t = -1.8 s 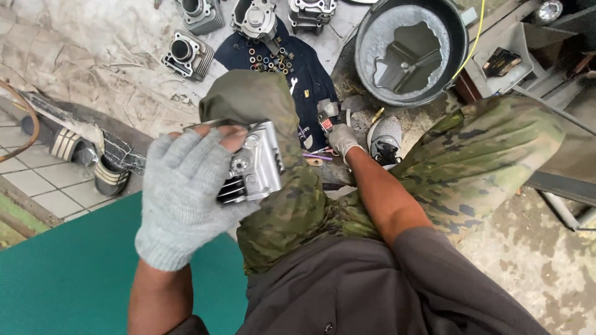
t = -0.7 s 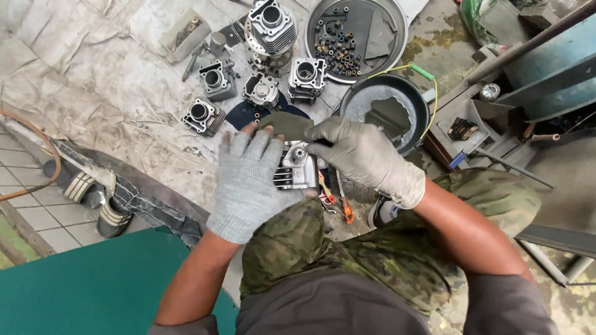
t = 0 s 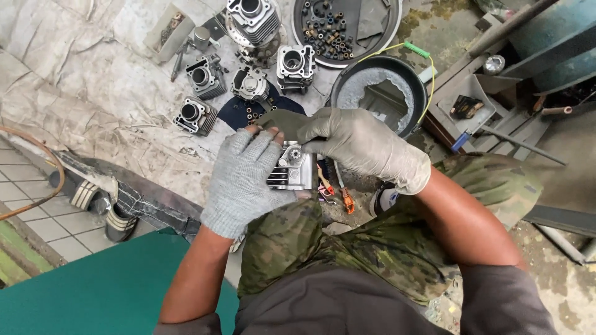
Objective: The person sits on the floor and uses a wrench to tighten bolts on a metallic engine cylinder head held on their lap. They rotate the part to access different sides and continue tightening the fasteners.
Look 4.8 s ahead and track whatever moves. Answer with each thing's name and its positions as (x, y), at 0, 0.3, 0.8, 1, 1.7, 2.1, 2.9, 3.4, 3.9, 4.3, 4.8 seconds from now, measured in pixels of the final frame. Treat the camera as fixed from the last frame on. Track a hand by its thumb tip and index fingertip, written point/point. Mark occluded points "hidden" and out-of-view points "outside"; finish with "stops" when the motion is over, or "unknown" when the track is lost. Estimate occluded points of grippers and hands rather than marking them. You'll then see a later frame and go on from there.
left hand: (310, 199)/(281, 137) (309, 198)/(279, 136) (307, 199)/(276, 136) (307, 199)/(277, 136) (307, 196)/(277, 135) (309, 201)/(278, 138) (281, 165)/(280, 153) (285, 168)/(279, 155) (284, 166)/(276, 151) stops
right hand: (304, 152)/(299, 139) (301, 158)/(298, 139) (302, 154)/(295, 137) (302, 156)/(295, 139) (304, 154)/(293, 135) (305, 150)/(297, 135) (296, 146)/(294, 134) stops

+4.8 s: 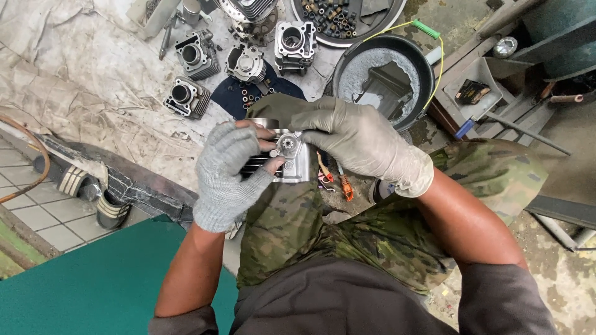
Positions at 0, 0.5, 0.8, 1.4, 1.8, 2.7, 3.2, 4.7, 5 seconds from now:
right hand: (300, 136)/(294, 127) (295, 140)/(292, 126) (296, 138)/(292, 127) (292, 147)/(295, 129) (296, 142)/(296, 129) (294, 139)/(289, 126) (296, 140)/(293, 126) (297, 142)/(293, 126) (301, 145)/(293, 127)

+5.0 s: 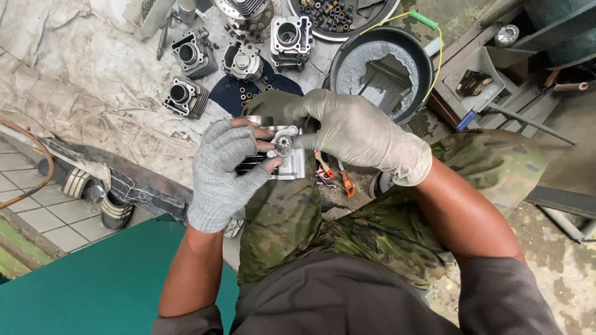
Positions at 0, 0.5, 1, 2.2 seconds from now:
silver finned engine cylinder: (275, 150) (275, 150) (261, 157) (255, 160)
left hand: (282, 158)/(276, 147) (281, 159)/(276, 149) (270, 165)/(264, 156) (262, 167)/(256, 157)
right hand: (293, 142)/(286, 124) (291, 138)/(280, 126) (281, 144)/(267, 130) (271, 151)/(258, 131)

